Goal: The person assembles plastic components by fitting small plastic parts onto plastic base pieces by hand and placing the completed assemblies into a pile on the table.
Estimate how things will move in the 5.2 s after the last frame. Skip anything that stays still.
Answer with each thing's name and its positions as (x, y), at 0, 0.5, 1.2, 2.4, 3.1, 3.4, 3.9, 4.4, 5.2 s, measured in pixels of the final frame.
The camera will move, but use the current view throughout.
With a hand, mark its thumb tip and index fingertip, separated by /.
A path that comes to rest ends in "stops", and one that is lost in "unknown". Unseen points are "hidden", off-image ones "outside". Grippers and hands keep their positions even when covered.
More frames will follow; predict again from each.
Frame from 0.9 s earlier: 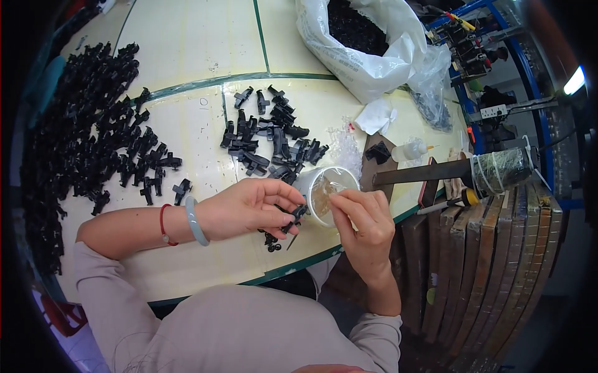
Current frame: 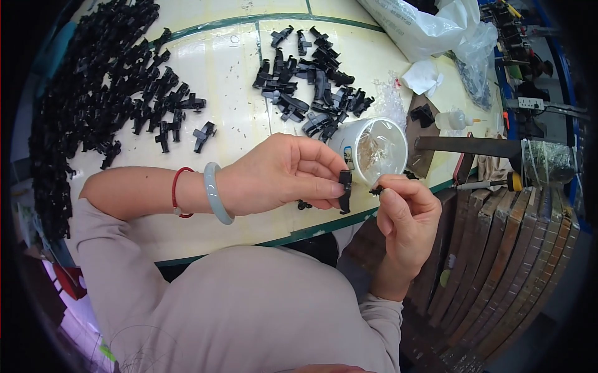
black plastic base piece: (345, 190) (342, 200) (336, 205) hidden hidden hidden hidden (211, 138) (211, 138)
black plastic base piece: (294, 103) (294, 103) (294, 103) (297, 107) (297, 106) (290, 136) (299, 148) (327, 176) (334, 182)
small black plastic pin: (377, 190) (357, 192) (348, 195) hidden hidden hidden hidden hidden hidden
small black plastic pin: hidden hidden hidden hidden (384, 154) (391, 159) (403, 169) (380, 153) (389, 178)
left hand: (336, 191)/(345, 179) (336, 198)/(345, 186) (332, 204)/(340, 191) (286, 116)/(299, 98) (297, 120)/(309, 102) (296, 152)/(296, 133) (300, 135)/(318, 130) (323, 184)/(336, 176) (330, 186)/(341, 177)
right hand: (381, 193)/(383, 179) (364, 196)/(365, 186) (349, 201)/(353, 189) (358, 224)/(361, 211) (387, 169)/(394, 155) (379, 173)/(382, 159) (403, 175)/(410, 162) (386, 163)/(391, 154) (389, 184)/(395, 173)

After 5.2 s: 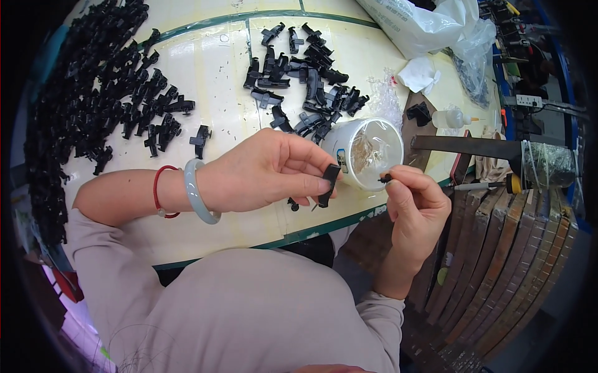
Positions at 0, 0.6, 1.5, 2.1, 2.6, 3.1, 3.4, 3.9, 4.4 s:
black plastic base piece: (328, 185) (335, 203) (334, 203) (328, 204) (210, 140) (215, 141) stops
small black plastic pin: (385, 179) (352, 197) (347, 197) (338, 197) (217, 131) hidden hidden hidden hidden
left hand: (324, 188)/(335, 178) (326, 203)/(338, 194) (327, 205)/(339, 194) (321, 206)/(334, 194) (204, 147)/(211, 125) (271, 363)/(305, 361) outside (290, 264)/(321, 255) (293, 319)/(316, 339)
right hand: (385, 185)/(392, 174) (355, 203)/(361, 191) (350, 204)/(355, 194) (335, 205)/(345, 196) (301, 214)/(311, 202) (303, 213)/(303, 201) (297, 214)/(303, 203) (322, 225)/(328, 215) (442, 132)/(453, 127)

